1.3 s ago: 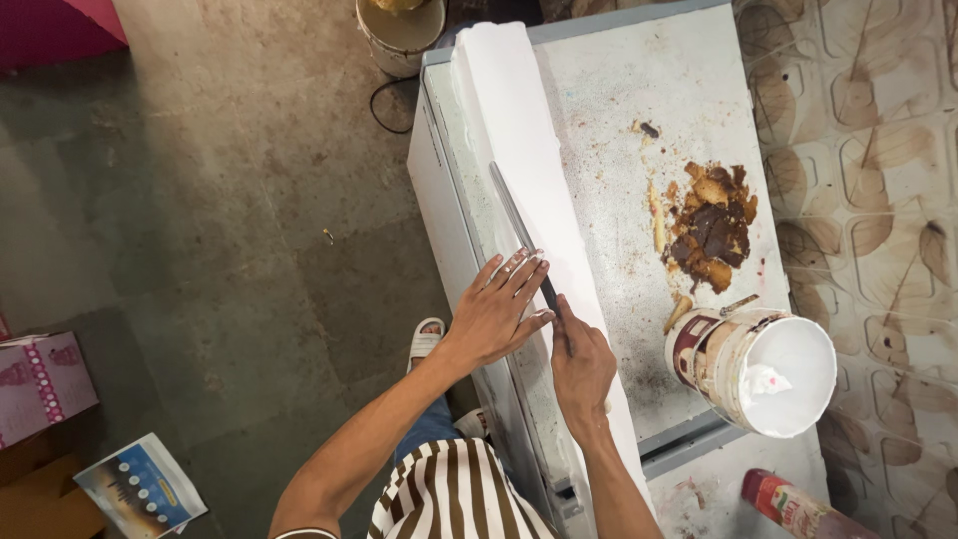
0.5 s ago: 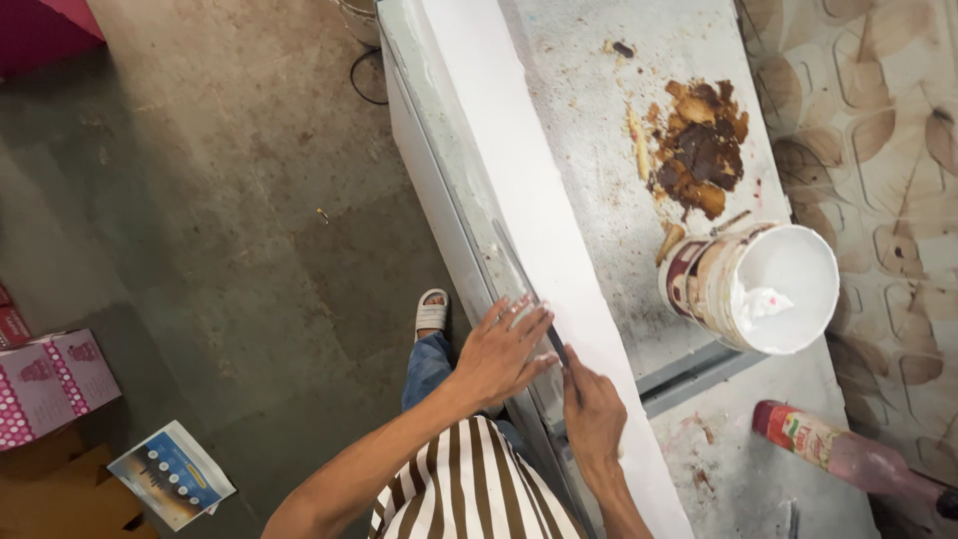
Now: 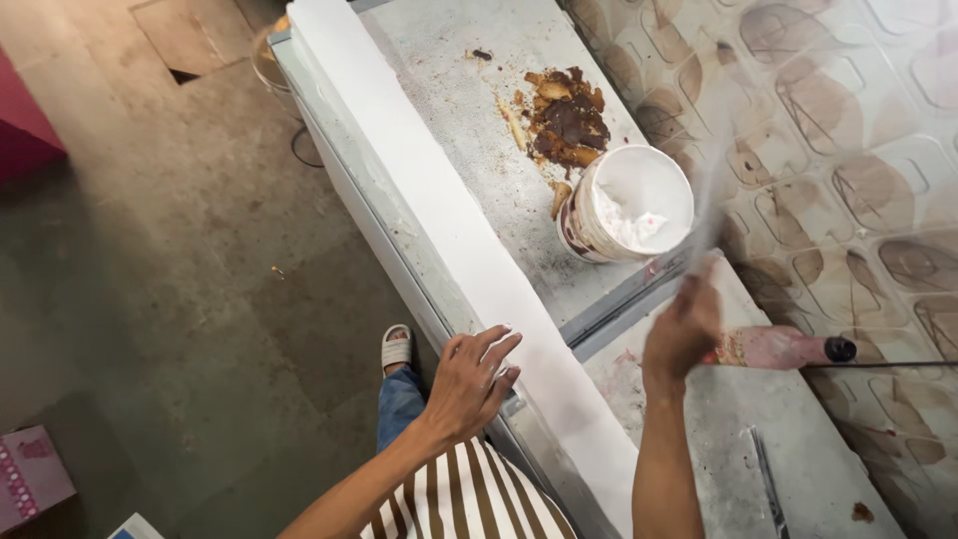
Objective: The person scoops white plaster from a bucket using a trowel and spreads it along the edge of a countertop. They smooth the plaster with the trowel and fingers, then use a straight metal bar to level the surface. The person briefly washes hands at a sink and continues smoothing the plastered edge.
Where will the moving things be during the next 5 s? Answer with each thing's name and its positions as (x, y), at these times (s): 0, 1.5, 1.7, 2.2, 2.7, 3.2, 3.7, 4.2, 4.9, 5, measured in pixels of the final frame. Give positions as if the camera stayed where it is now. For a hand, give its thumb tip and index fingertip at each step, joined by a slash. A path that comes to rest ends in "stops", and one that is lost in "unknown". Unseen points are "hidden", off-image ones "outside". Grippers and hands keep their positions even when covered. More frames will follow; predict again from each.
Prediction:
long metal palette knife: (708, 217) (447, 254) (448, 278) (474, 222) (477, 230) (490, 275) (535, 378) (657, 222) (476, 249) (473, 246)
left hand: (513, 374)/(515, 340) (350, 196)/(419, 173) (311, 180)/(386, 154) (491, 265)/(480, 213) (490, 268)/(476, 222) (500, 310)/(488, 266) (523, 410)/(522, 364) (504, 436)/(503, 406) (476, 292)/(495, 286) (474, 287)/(493, 282)
right hand: (685, 284)/(711, 262) (488, 326)/(487, 301) (489, 323)/(473, 302) (506, 272)/(506, 248) (509, 277)/(507, 254) (520, 321)/(518, 297) (569, 424)/(569, 400) (653, 272)/(657, 279) (504, 295)/(499, 267) (501, 289)/(495, 262)

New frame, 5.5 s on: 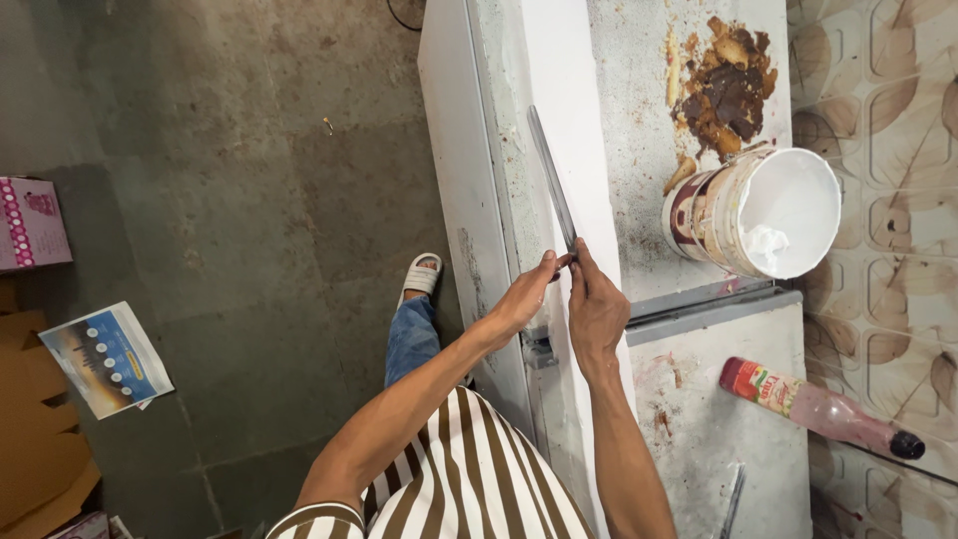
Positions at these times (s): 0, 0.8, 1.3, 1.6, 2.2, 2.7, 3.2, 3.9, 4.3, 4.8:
long metal palette knife: (563, 213) (567, 362) (858, 247) (773, 297) (572, 358) (581, 375) (569, 449) (888, 388) (797, 289) (584, 504)
left hand: (549, 256)/(562, 259) (551, 380)/(559, 384) (529, 360)/(541, 363) (551, 366)/(558, 358) (580, 418)/(580, 367) (582, 426)/(584, 380) (572, 504)/(574, 458) (528, 507)/(533, 472) (520, 433)/(520, 406) (571, 535)/(579, 496)
right hand: (575, 269)/(580, 240) (577, 415)/(583, 387) (806, 313)/(868, 294) (735, 352)/(757, 335) (580, 407)/(590, 381) (587, 422)/(597, 398) (582, 496)/(590, 473) (800, 448)/(813, 445) (765, 337)/(765, 334) outside/(599, 519)

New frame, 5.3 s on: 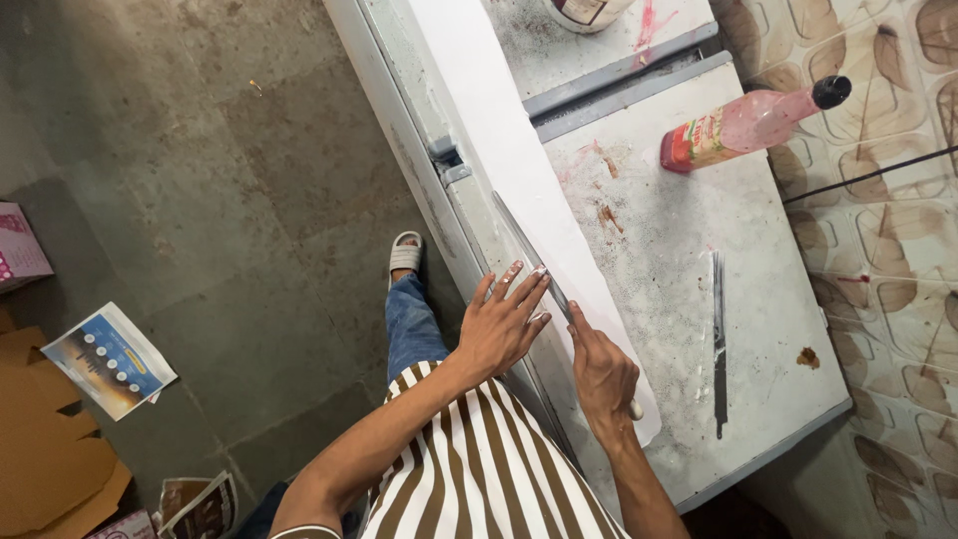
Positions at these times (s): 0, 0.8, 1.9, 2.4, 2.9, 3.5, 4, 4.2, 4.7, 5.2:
long metal palette knife: (555, 290) (598, 407) (604, 389) (602, 410) (612, 481) (620, 538) (567, 459) (550, 437) (546, 340) (572, 174)
left hand: (546, 319)/(543, 280) (577, 421)/(578, 389) (592, 403)/(592, 348) (593, 444)/(587, 390) (597, 517)/(593, 461) outside/(603, 525) (549, 421)/(598, 422) (525, 382)/(601, 373) (446, 160)/(551, 183) outside
right hand: (573, 338)/(573, 307) (614, 451)/(614, 422) (628, 436)/(636, 411) (617, 451)/(621, 426) (624, 520)/(629, 497) outside outside/(610, 531) (587, 511)/(586, 490) (562, 409)/(576, 385) (563, 237)/(572, 223)

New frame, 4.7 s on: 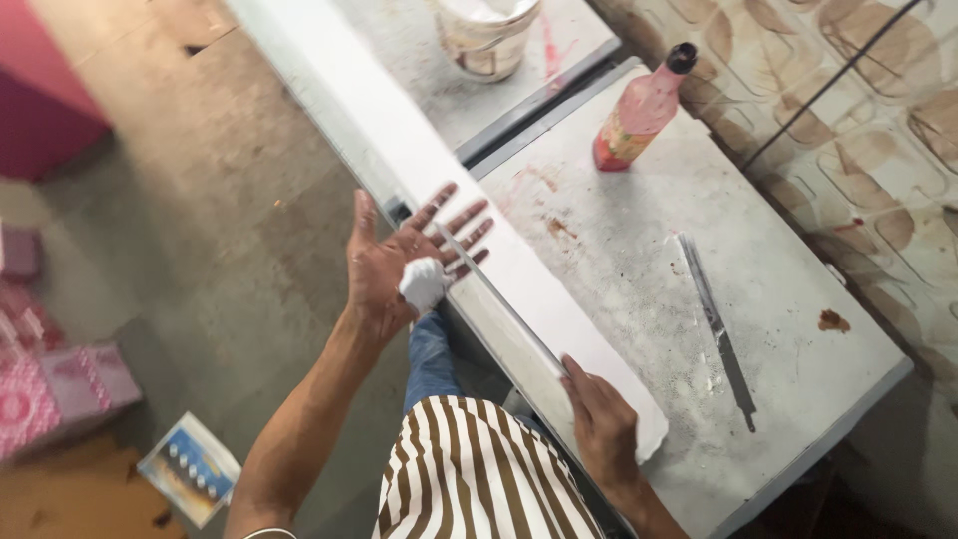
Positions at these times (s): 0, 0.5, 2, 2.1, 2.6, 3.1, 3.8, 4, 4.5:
long metal palette knife: (528, 329) (498, 175) outside outside outside outside (367, 97) (433, 78) (502, 74)
left hand: (347, 195)/(451, 185) (383, 31)/(444, 43) outside outside outside outside outside outside (319, 35)/(372, 61)
right hand: (567, 390)/(569, 361) (506, 230)/(514, 217) (300, 4)/outside (295, 1)/outside (294, 11)/(298, 1) (302, 19)/(304, 12) (383, 120)/(385, 101) (431, 116)/(436, 100) (484, 124)/(491, 133)

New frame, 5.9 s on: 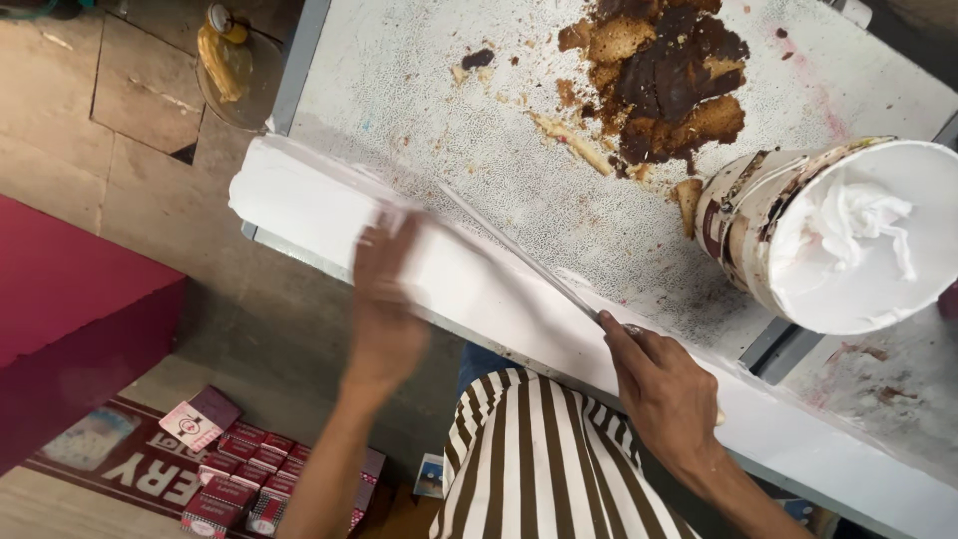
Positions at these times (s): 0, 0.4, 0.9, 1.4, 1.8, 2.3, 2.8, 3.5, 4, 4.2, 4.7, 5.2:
long metal palette knife: (570, 296) (551, 307) (566, 315) (608, 335) (717, 370) (835, 229) (614, 377) (644, 346) (661, 359) (677, 359) (791, 409) (914, 233)
left hand: (406, 271)/(421, 218) (535, 350)/(510, 282) (551, 357)/(526, 295) (592, 372)/(567, 311) (683, 435)/(674, 369) (614, 349)/(666, 327) (461, 310)/(558, 260) (620, 390)/(597, 324) (634, 396)/(613, 332) (649, 396)/(628, 333) (763, 443)/(750, 382) (755, 435)/(730, 383)
right hand: (616, 354)/(605, 321) (597, 355)/(589, 323) (609, 365)/(603, 332) (648, 379)/(643, 350) (780, 428)/(788, 409) (835, 320)/(827, 307) (671, 415)/(659, 419) (688, 397)/(676, 365) (702, 405)/(690, 373) (718, 403)/(707, 374) (823, 446)/(814, 415) (917, 289)/(927, 281)

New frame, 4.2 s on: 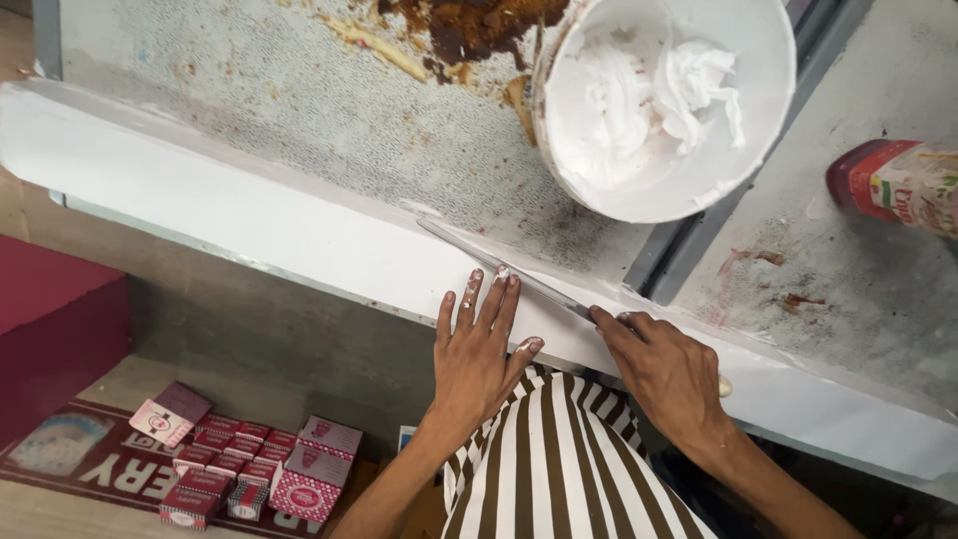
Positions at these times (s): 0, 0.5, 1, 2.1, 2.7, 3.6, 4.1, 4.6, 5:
long metal palette knife: (563, 299) (700, 338) (734, 113) (604, 293) (585, 294) (663, 314) (845, 173) (723, 272) (754, 298)
left hand: (538, 342)/(510, 280) (669, 376)/(650, 315) (635, 366)/(620, 317) (573, 339)/(536, 276) (578, 336)/(542, 281) (649, 353)/(626, 299) (690, 377)/(658, 321) (614, 297)/(692, 258) (590, 371)/(721, 281)
right hand: (610, 340)/(596, 311) (744, 374)/(731, 342) (762, 179)/(771, 169) (661, 353)/(651, 316) (634, 337)/(617, 306) (707, 350)/(694, 325) (864, 276)/(905, 276) (789, 305)/(774, 324) (776, 306)/(772, 303)

